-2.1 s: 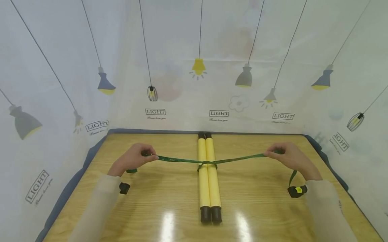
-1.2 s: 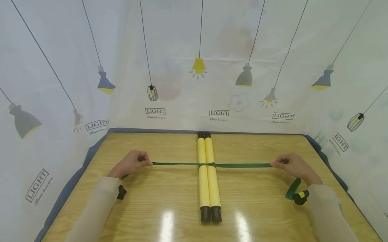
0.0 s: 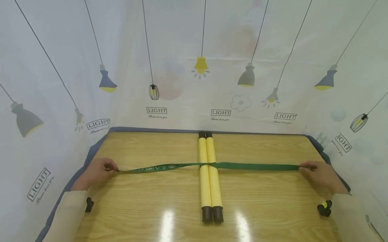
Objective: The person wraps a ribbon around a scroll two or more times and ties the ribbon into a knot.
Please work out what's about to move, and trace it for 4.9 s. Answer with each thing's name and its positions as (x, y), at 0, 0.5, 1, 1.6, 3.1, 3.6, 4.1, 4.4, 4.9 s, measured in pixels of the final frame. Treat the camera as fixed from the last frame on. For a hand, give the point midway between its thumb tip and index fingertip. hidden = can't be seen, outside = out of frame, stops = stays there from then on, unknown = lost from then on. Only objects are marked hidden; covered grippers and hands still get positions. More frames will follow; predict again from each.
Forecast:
left hand: (123, 168) (139, 161) (174, 165) (182, 163) (192, 162) (195, 162) (196, 160) (198, 160) (200, 160)
right hand: (294, 164) (292, 158) (279, 163) (277, 170) (259, 148) (244, 145) (227, 143) (218, 140) (207, 141)

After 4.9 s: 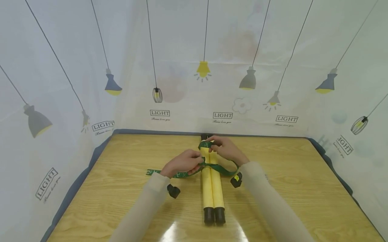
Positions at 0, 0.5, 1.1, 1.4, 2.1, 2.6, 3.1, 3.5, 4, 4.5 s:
left hand: (202, 161) (201, 159) (203, 156) (204, 156) (201, 148) (202, 155) (198, 153) (201, 161) (219, 171) (219, 173)
right hand: (209, 142) (215, 144) (206, 156) (204, 156) (210, 151) (212, 151) stops

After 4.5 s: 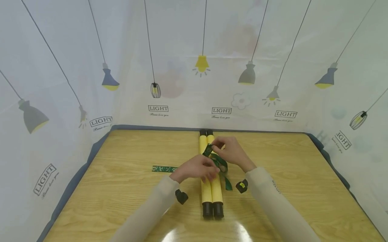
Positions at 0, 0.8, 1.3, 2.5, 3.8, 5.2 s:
left hand: (217, 169) (209, 148) (206, 148) (201, 146) (190, 146) (209, 163)
right hand: (211, 146) (208, 148) (208, 148) (221, 168) (247, 174) (211, 154)

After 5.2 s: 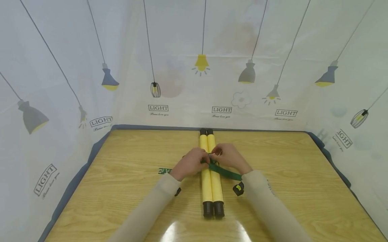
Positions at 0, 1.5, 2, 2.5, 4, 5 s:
green ribbon: (212, 165) (213, 163) (212, 162) (208, 158) stops
left hand: (209, 162) (209, 155) (209, 155) (200, 145) (189, 153) (188, 156)
right hand: (211, 153) (211, 153) (211, 153) (213, 153) (238, 156) (243, 158)

